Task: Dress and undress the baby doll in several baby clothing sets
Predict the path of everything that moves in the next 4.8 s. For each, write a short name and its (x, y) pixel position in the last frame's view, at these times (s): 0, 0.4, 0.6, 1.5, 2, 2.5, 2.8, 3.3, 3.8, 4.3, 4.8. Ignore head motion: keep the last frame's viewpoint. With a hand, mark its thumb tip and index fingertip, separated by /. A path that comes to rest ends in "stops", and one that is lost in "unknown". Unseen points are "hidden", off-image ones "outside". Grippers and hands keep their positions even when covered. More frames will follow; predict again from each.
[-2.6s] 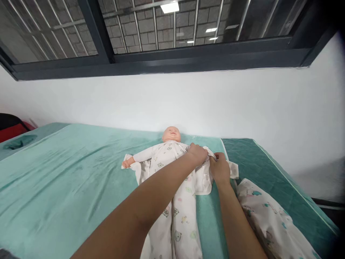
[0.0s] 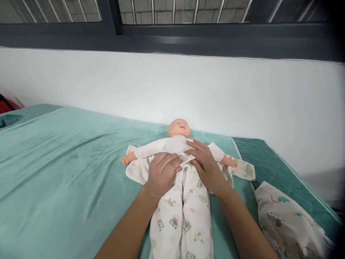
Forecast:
white baby pants with pastel animal print: (182, 207) (181, 209) (181, 208) (181, 219) (183, 244) (184, 243) (183, 232) (183, 214) (183, 226) (185, 234) outside
left hand: (178, 166)/(184, 163) (186, 161)/(184, 152) (188, 164)/(182, 159) (168, 158)/(160, 172) (157, 172)/(150, 187) (159, 194)/(161, 189) (158, 178)/(158, 179) (158, 171)/(162, 166) (157, 201)/(160, 199) (157, 199)/(161, 198) (153, 241)/(158, 237)
right hand: (193, 158)/(185, 154) (199, 160)/(189, 156) (200, 162)/(190, 159) (194, 164)/(205, 174) (201, 173)/(213, 184) (202, 197)/(202, 183) (198, 185)/(208, 187) (201, 180)/(202, 177) (199, 193)/(204, 195) (195, 235)/(199, 205) (195, 227)/(200, 218)

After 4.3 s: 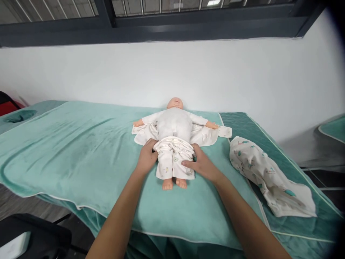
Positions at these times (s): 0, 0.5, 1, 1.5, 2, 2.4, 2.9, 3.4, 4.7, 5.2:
white baby pants with pastel animal print: (175, 157) (174, 157) (172, 161) (175, 169) (173, 169) (173, 184) (175, 162) hidden (222, 209) (308, 209)
left hand: (157, 150)/(160, 149) (157, 169)/(159, 166) (162, 178)/(163, 159) (169, 189)/(165, 175) (167, 191)/(163, 176) (166, 215)/(165, 195) unknown
right hand: (182, 160)/(185, 149) (182, 156)/(186, 156) (180, 197)/(181, 161) (181, 198)/(190, 184) (182, 189)/(190, 182) (193, 198)/(190, 188) unknown

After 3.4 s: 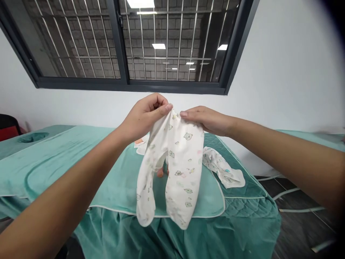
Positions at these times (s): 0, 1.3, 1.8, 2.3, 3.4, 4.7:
baby doll with white cloth body: (161, 171) (161, 171) (161, 171) (161, 171) (158, 136) (116, 136)
white baby pants with pastel animal print: (174, 155) (177, 146) (193, 143) (181, 155) (145, 178) (145, 178)
left hand: (172, 105)/(168, 111) (182, 109)/(177, 112) (198, 137)/(191, 124) (182, 144)/(178, 140) (160, 140)/(162, 142) (108, 141)/(113, 146)
right hand: (179, 116)/(184, 128) (189, 116)/(194, 123) (200, 103)/(202, 105) (195, 149)/(193, 150) (165, 128)/(173, 128) (138, 130)/(141, 135)

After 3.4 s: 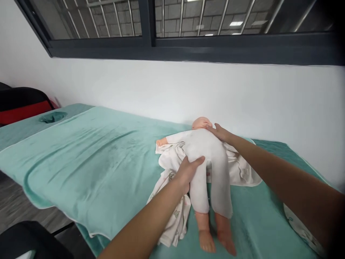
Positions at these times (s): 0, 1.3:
baby doll with white cloth body: (205, 151) (133, 137)
left hand: (206, 157)/(202, 154) (119, 138)/(126, 147)
right hand: (206, 125)/(215, 124) (161, 122)/(165, 128)

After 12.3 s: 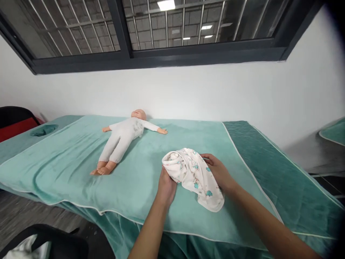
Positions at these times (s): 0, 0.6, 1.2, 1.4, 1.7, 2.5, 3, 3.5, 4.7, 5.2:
white baby shirt with teal print: (193, 175) (189, 174) (198, 162) (193, 175) (191, 172) hidden hidden (188, 181) (191, 142) (190, 165)
white baby pants with teal print: hidden hidden hidden hidden hidden (250, 163) (258, 165) (260, 164) (270, 171) (270, 171)
left hand: (169, 162)/(175, 154) (172, 164)/(176, 155) (180, 169)/(177, 158) (174, 165)/(175, 157) (175, 167)/(174, 159) unknown
right hand: (201, 159)/(200, 157) (193, 167)/(189, 168) (200, 128)/(195, 128) (186, 147)/(181, 148) (178, 169)/(176, 156) (257, 148)/(253, 144) (262, 157)/(263, 154) (255, 160)/(266, 148) (253, 128)/(238, 127) (221, 146)/(214, 141)

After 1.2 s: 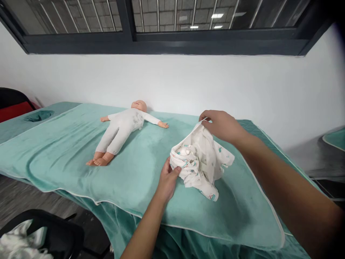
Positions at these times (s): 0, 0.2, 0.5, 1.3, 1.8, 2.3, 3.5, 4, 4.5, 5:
white baby shirt with teal print: (199, 160) (193, 173) (192, 169) hidden hidden (187, 178) (196, 139) (190, 162) (189, 162) (191, 160)
white baby pants with teal print: hidden hidden hidden (260, 166) (262, 166) (264, 165) (276, 174) stops
left hand: (180, 166)/(177, 154) (174, 162)/(175, 153) (175, 163)/(174, 154) unknown
right hand: (205, 124)/(199, 123) (188, 143)/(183, 144) (178, 166)/(177, 152) (267, 149)/(261, 145) (266, 159)/(266, 155) (258, 161)/(270, 149) (268, 128)/(250, 125) (225, 144)/(217, 139) (200, 149)/(202, 143) (197, 143)/(203, 139)

